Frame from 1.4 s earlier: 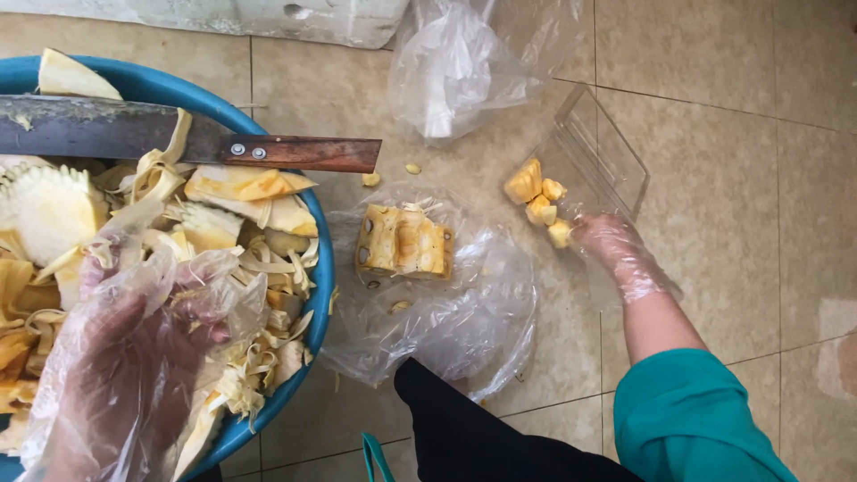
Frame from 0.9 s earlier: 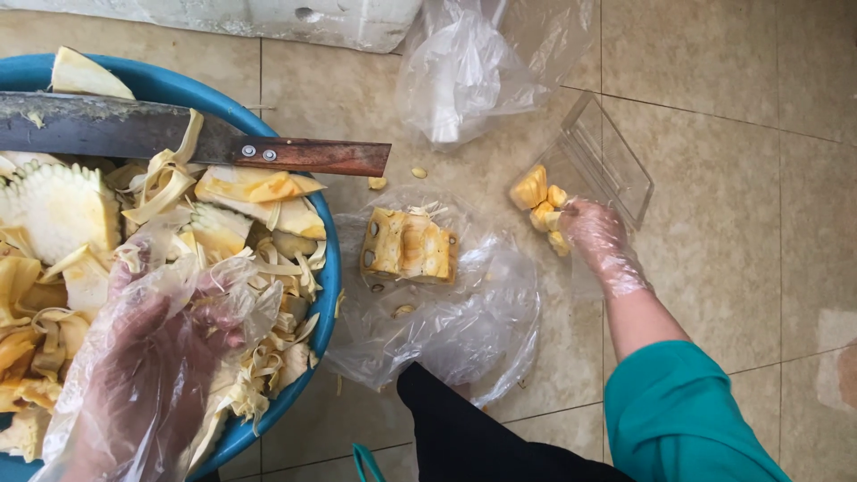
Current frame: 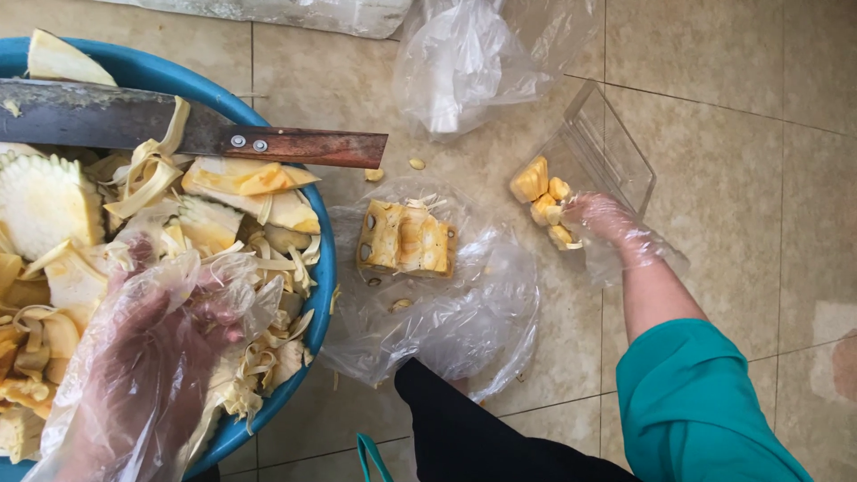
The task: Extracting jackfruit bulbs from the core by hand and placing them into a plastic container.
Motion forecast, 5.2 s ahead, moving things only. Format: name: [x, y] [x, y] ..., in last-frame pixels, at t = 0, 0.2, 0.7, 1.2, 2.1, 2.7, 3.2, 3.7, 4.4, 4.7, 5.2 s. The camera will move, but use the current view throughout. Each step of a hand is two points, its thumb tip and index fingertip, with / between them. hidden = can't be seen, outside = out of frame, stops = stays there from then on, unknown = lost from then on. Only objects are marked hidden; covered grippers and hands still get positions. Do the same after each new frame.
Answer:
pale jackfruit fibre strips: hidden [573, 199] [564, 217] [565, 216] [566, 221] [567, 224] [574, 193] [557, 231] [559, 238] [565, 250] [559, 260]
left hand: [163, 293]/[147, 246] [161, 292]/[147, 241] [165, 291]/[154, 240] [165, 289]/[155, 240] [168, 285]/[157, 236] [168, 281]/[160, 236] [100, 316]/[95, 268] [145, 308]/[132, 262] [381, 319]/[390, 245] [522, 282]/[535, 246] [548, 258]/[555, 230]
right hand: [566, 219]/[565, 222] [578, 216]/[577, 212] [566, 223]/[560, 205] [567, 214]/[558, 204] [550, 206]/[559, 211] [577, 226]/[584, 228] [587, 202]/[589, 204] [567, 242]/[571, 247] [569, 243]/[571, 241] [573, 255]/[571, 250] [564, 274]/[560, 266]

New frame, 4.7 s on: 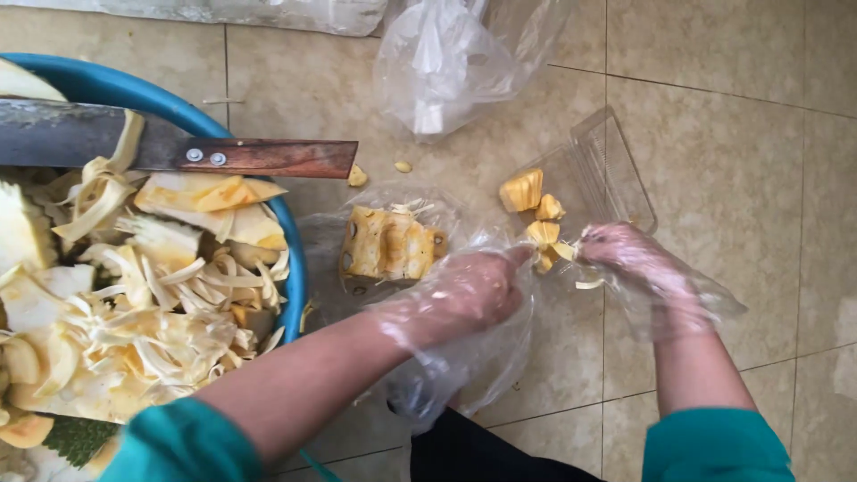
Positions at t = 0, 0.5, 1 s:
pale jackfruit fibre strips: [565, 250] [558, 263] [543, 225]
left hand: [513, 289]/[528, 251] [545, 261]/[553, 231] [480, 343]/[504, 321]
right hand: [573, 256]/[572, 250] [563, 277]/[559, 268] [559, 242]/[551, 215]

